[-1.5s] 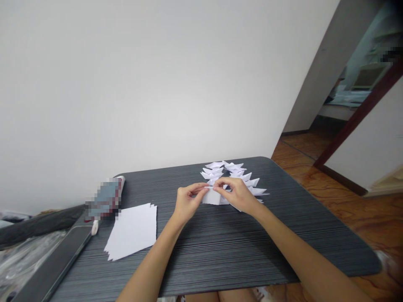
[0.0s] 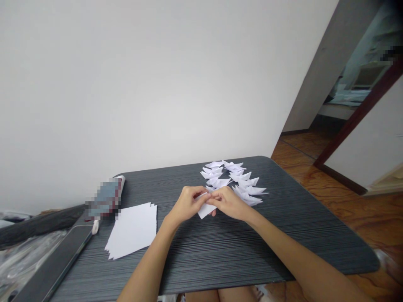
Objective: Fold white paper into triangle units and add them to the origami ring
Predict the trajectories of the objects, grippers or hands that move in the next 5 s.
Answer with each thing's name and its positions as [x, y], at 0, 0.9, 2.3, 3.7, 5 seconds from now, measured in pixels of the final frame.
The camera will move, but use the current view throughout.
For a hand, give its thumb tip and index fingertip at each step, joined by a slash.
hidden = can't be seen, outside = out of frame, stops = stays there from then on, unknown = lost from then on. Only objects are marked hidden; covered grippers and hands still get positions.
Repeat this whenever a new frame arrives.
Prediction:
folded white origami paper: [207, 207] [208, 188] [214, 190] [217, 195] [213, 190]
left hand: [209, 195]/[209, 201] [199, 182]/[201, 175] [205, 189]/[207, 182] [213, 189]/[213, 193] [206, 193]/[213, 190]
right hand: [204, 200]/[208, 210] [211, 183]/[213, 190] [215, 180]/[215, 181] [214, 181]/[219, 181] [216, 185]/[211, 190]

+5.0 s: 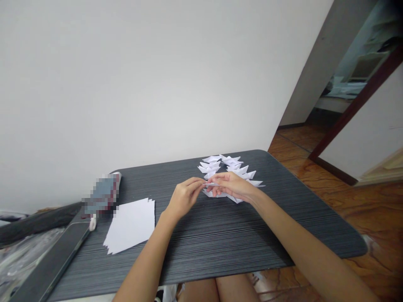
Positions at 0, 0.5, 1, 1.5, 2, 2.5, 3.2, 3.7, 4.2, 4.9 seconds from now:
folded white origami paper: [210, 185] [209, 185] [213, 188] [214, 190] [213, 189] [212, 188] [206, 181] [207, 183] [204, 197] [209, 181]
left hand: [203, 188]/[210, 185] [202, 177]/[209, 190] [208, 185]/[210, 185] [210, 187]/[212, 188] [211, 187]/[211, 193] [208, 187]/[210, 190] [203, 181]/[205, 177] [203, 183]/[203, 180] [207, 186]/[205, 194] [210, 186]/[208, 183]
right hand: [213, 180]/[208, 184] [213, 182]/[205, 180] [219, 185]/[210, 187] [217, 184]/[209, 187] [211, 187]/[209, 184] [213, 181]/[208, 185] [208, 181]/[203, 176] [206, 184]/[204, 183] [208, 192]/[212, 193] [207, 183]/[204, 176]

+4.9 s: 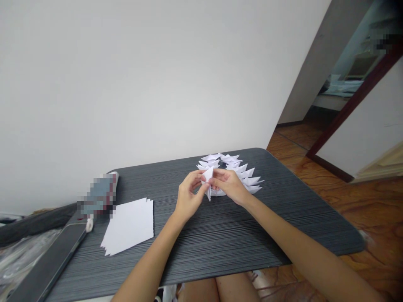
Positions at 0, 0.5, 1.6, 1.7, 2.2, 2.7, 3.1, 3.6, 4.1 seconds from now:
left hand: [209, 185]/[207, 182] [212, 187]/[206, 184] [207, 182]/[204, 181] [207, 182]/[205, 181] [208, 186]/[209, 180] [202, 180]/[205, 175] [207, 184]/[210, 177] [203, 182]/[207, 176] [205, 182]/[206, 178]

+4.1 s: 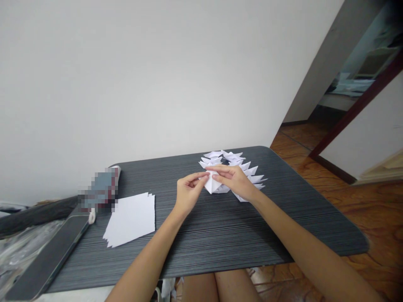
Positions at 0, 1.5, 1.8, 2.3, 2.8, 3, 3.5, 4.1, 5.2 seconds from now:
left hand: [208, 178]/[209, 174] [199, 173]/[201, 176] [214, 186]/[212, 174] [208, 179]/[211, 171] [209, 178]/[212, 175] [210, 179]/[214, 175] [208, 179]/[209, 179] [203, 175]/[205, 178] [210, 181]/[211, 181]
right hand: [212, 177]/[205, 166] [207, 189]/[206, 184] [212, 177]/[210, 163] [213, 181]/[206, 172] [213, 180]/[209, 178] [213, 181]/[211, 178] [212, 181]/[212, 176] [216, 178]/[220, 178] [212, 177]/[214, 177]

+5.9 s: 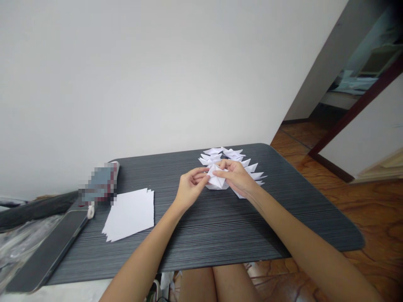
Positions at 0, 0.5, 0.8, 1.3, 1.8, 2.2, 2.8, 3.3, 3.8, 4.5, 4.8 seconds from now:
folded white origami paper: [216, 176] [216, 177] [213, 174] [214, 178] [214, 171] [214, 175] [215, 179] [213, 177] [213, 178] [213, 184] [214, 182]
left hand: [212, 177]/[210, 170] [213, 177]/[214, 180] [209, 174]/[209, 180] [210, 177]/[209, 181] [204, 171]/[209, 174] [208, 175]/[211, 177] [205, 180]/[208, 178] [209, 176]/[209, 172] [206, 175]/[208, 177] [212, 182]/[208, 192] [208, 179]/[210, 185]
right hand: [213, 174]/[225, 172] [213, 173]/[220, 171] [217, 168]/[217, 164] [214, 172]/[214, 180] [214, 175]/[209, 173] [211, 176]/[208, 176] [219, 178]/[214, 179] [215, 173]/[209, 171] [215, 173]/[210, 172] [209, 179]/[211, 184] [217, 166]/[212, 177]

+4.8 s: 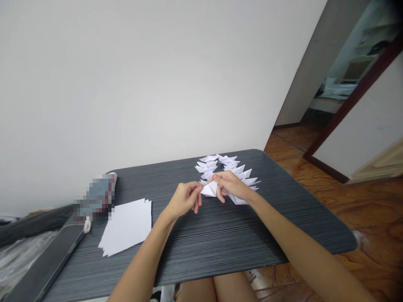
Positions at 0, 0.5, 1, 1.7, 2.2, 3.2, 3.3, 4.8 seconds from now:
folded white origami paper: [210, 190] [204, 178] [203, 180] [205, 184] [203, 182] [203, 186] [203, 187] [206, 192]
left hand: [203, 187]/[206, 193] [205, 188]/[207, 186] [206, 189]/[206, 186] [207, 189]/[208, 187] [201, 187]/[203, 188] [201, 184]/[200, 180] [203, 184]/[201, 182] [204, 186]/[205, 192]
right hand: [211, 174]/[208, 185] [204, 182]/[199, 174] [203, 184]/[194, 176] [204, 185]/[194, 173] [206, 185]/[200, 170] [207, 184]/[199, 180] [205, 185]/[199, 180] [203, 184]/[202, 188]

